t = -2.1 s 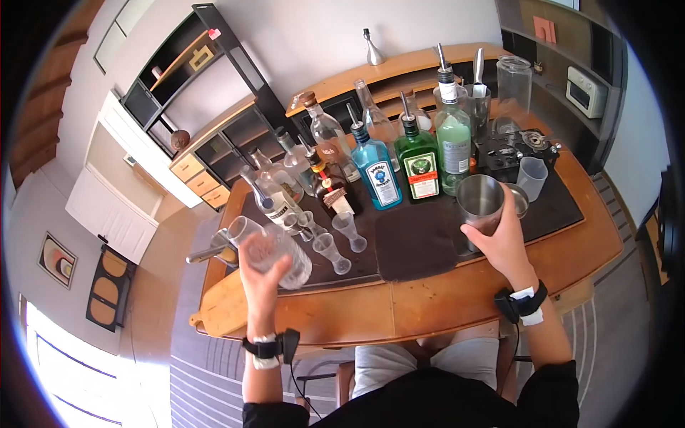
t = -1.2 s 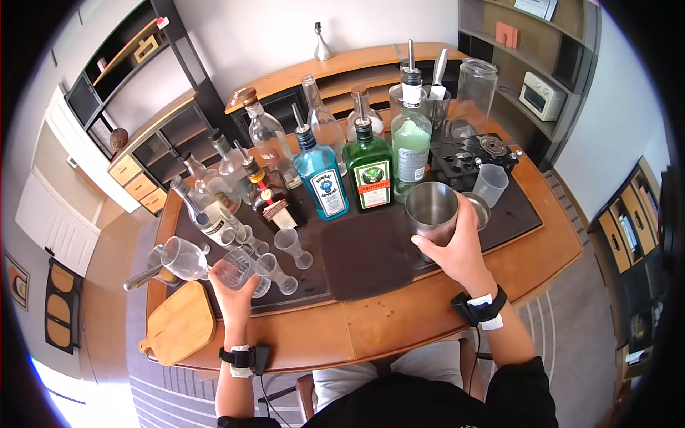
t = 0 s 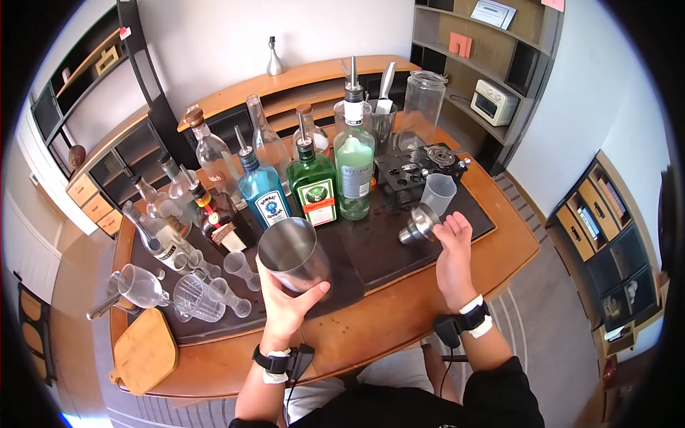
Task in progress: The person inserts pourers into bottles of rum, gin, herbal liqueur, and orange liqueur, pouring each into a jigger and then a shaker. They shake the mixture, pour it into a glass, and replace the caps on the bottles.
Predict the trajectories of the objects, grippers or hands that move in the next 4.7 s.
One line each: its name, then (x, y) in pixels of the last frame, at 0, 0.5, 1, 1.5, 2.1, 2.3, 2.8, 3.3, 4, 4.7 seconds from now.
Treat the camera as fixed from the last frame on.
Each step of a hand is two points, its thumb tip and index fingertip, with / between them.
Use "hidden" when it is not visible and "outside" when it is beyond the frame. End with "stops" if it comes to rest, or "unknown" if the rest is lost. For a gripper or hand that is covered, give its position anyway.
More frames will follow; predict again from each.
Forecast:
steel shaker cup: (294, 258) (295, 257) (298, 255) (311, 260) (316, 274) (315, 280) (312, 285) (315, 286) (301, 281) (296, 283)
steel shaker strainer lid: (421, 225) (414, 222) (407, 231) (397, 232) (329, 232) (321, 243) (317, 249) (310, 257) (300, 248) (294, 253)
small steel shaker cap: (402, 197) (402, 197) (402, 197) (402, 197) (402, 197) (402, 197) (402, 197) hidden hidden (375, 203)
left hand: (326, 285)/(285, 244) (325, 282)/(283, 240) (326, 281)/(284, 237) (334, 290)/(296, 238) (340, 300)/(307, 240) (340, 302)/(308, 242) (339, 298)/(304, 240) (344, 294)/(300, 245) (330, 288)/(273, 235) (320, 287)/(275, 241)
right hand: (440, 225)/(453, 211) (421, 237)/(432, 215) (422, 243)/(405, 216) (417, 211)/(384, 220) (336, 265)/(333, 200) (331, 280)/(322, 211) (312, 289)/(323, 223) (310, 296)/(314, 230) (363, 223)/(372, 190) (383, 211)/(392, 194)

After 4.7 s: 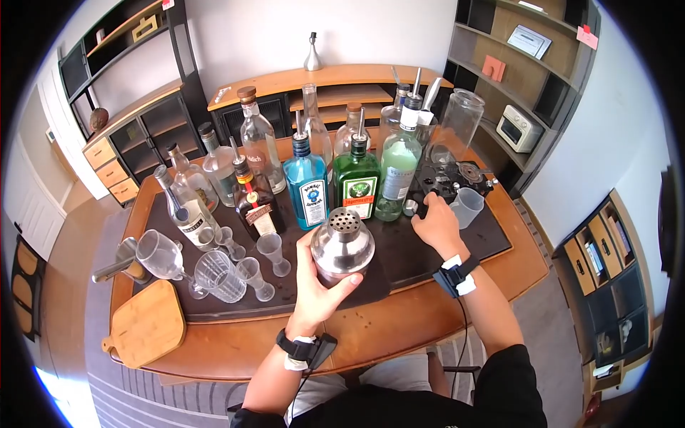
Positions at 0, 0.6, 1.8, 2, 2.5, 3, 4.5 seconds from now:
steel shaker cup: (339, 271) (340, 271) (337, 271) (344, 272) (331, 280) (402, 274) (490, 218)
steel shaker strainer lid: (342, 241) (344, 242) (341, 244) (349, 245) (334, 261) (397, 247) (512, 190)
small steel shaker cap: (410, 208) (410, 211) (346, 216) (352, 214) (350, 240) (400, 220) (523, 177)
left hand: (364, 277)/(323, 227) (363, 278)/(324, 226) (362, 277)/(327, 229) (364, 278)/(327, 229) (370, 288)/(331, 227) (436, 291)/(390, 222) (271, 346)/(276, 363)
right hand: (417, 216)/(427, 201) (407, 216)/(418, 203) (352, 230)/(329, 186) (365, 230)/(334, 198) (365, 267)/(346, 225) (415, 301)/(433, 223) (393, 277)/(387, 263)

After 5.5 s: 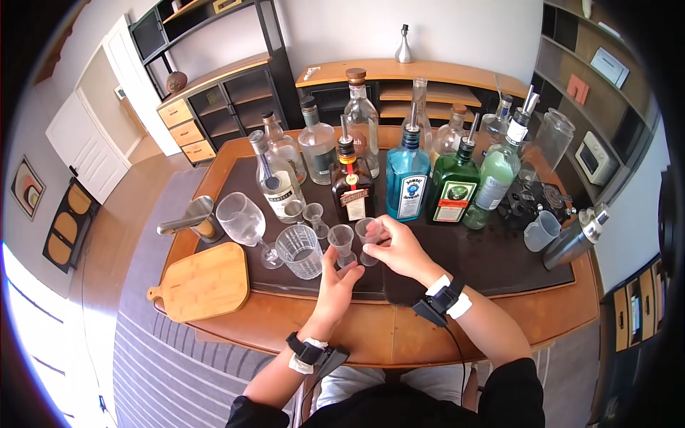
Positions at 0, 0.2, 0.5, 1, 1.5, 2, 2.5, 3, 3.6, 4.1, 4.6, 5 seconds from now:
clear plastic jigger: (344, 246) (345, 242) (346, 240) (345, 244) (352, 252) (353, 250) (390, 242) (399, 228) (355, 248) (353, 255) (290, 182) hidden
clear plastic jigger: (368, 240) (370, 239) (374, 239) (377, 272) (377, 272) (404, 250) (468, 240) (449, 235) (389, 250) (387, 255) (345, 192) hidden
left hand: (360, 268)/(333, 245) (364, 260)/(341, 239) (361, 258)/(343, 235) (358, 298)/(341, 270) (355, 272)/(337, 241) (362, 260)/(353, 246) (373, 236)/(382, 230) (394, 246)/(391, 231) (369, 261)/(351, 246) (367, 262)/(344, 230) (293, 204)/(274, 176) (305, 165)/(295, 163)
right hand: (365, 248)/(369, 232) (366, 252)/(368, 230) (365, 250)/(363, 209) (352, 251)/(339, 221) (362, 263)/(349, 227) (379, 257)/(382, 236) (468, 240)/(463, 227) (450, 242)/(450, 234) (379, 266)/(378, 243) (376, 263)/(376, 234) (354, 205)/(346, 173) (319, 186)/(314, 174)

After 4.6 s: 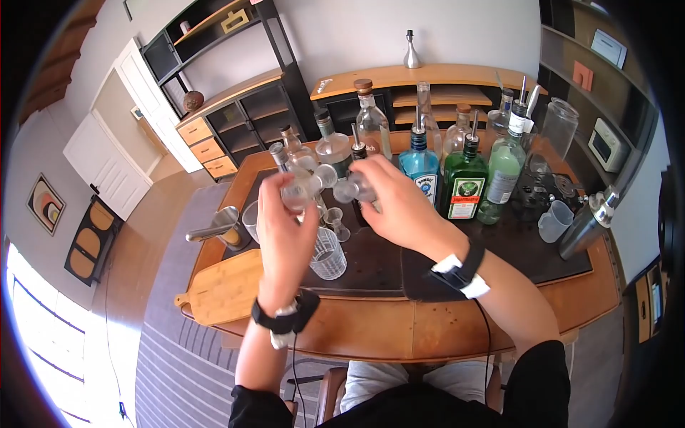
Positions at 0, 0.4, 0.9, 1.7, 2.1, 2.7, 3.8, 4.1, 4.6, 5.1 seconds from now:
clear plastic jigger: (308, 186) hidden hidden hidden hidden (327, 192) stops
clear plastic jigger: (354, 188) hidden hidden hidden hidden (341, 207) stops
left hand: (312, 205)/(294, 181) (323, 172)/(314, 171) (323, 182)/(324, 179) (320, 184)/(323, 180) (346, 164)/(343, 170) (495, 203)/(490, 169) (522, 118)/(517, 122) (524, 117)/(519, 118) (522, 115)/(515, 119) (521, 119)/(516, 125)
right hand: (368, 203)/(358, 175) (337, 191)/(332, 180) (339, 201)/(339, 190) (335, 209)/(334, 196) (406, 255)/(401, 241) (538, 148)/(544, 131) (505, 77)/(509, 90) (507, 102)/(514, 110) (507, 99)/(517, 107) (511, 79)/(519, 92)

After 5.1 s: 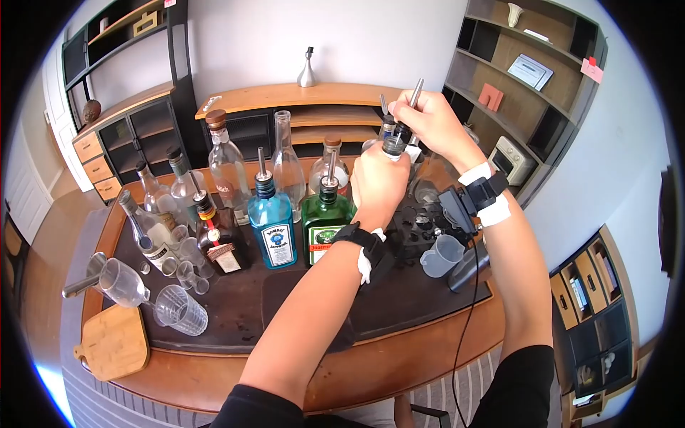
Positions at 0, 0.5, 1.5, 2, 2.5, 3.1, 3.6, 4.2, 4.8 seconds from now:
steel pourer with black stopper: (407, 119) (428, 116) (486, 215) (464, 223) (465, 221) hidden hidden hidden hidden
left hand: (399, 154)/(391, 161) (402, 154)/(394, 159) (399, 153)/(393, 161) (398, 147)/(390, 159) (398, 146)/(390, 159) (402, 162)/(379, 142) (338, 197)/(310, 163) (338, 191)/(334, 194) (340, 181)/(331, 187)
right hand: (389, 107)/(399, 123) (419, 122)/(420, 114) (487, 218)/(487, 213) (465, 226)/(464, 222) (464, 229)/(462, 223) (532, 171)/(528, 168) (330, 178)/(345, 174) (317, 173)/(336, 195) (321, 173)/(339, 180)

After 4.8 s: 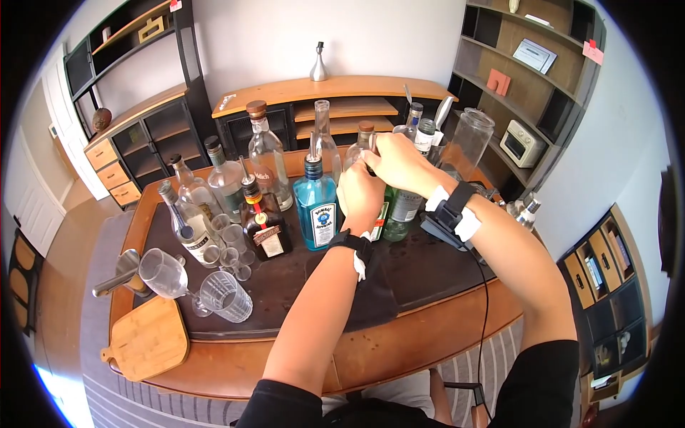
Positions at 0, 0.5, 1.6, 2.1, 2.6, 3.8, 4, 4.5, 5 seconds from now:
steel pourer with black stopper: (371, 156) (377, 151) (400, 131) (383, 234) (370, 282) (387, 305) (407, 295) (462, 210) hidden
left hand: (381, 162)/(371, 169) (379, 162)/(371, 168) (390, 171)/(365, 150) (373, 256)/(368, 232) (369, 300)/(362, 274) (385, 323)/(380, 295) (397, 307)/(400, 285) (451, 237)/(438, 199) (408, 203)/(405, 193)
right hand: (366, 154)/(380, 161) (368, 150)/(378, 155) (387, 134)/(390, 147) (397, 237)/(395, 236) (399, 291)/(408, 285) (415, 323)/(412, 316) (435, 301)/(434, 295) (477, 203)/(473, 210) (482, 182)/(481, 178)

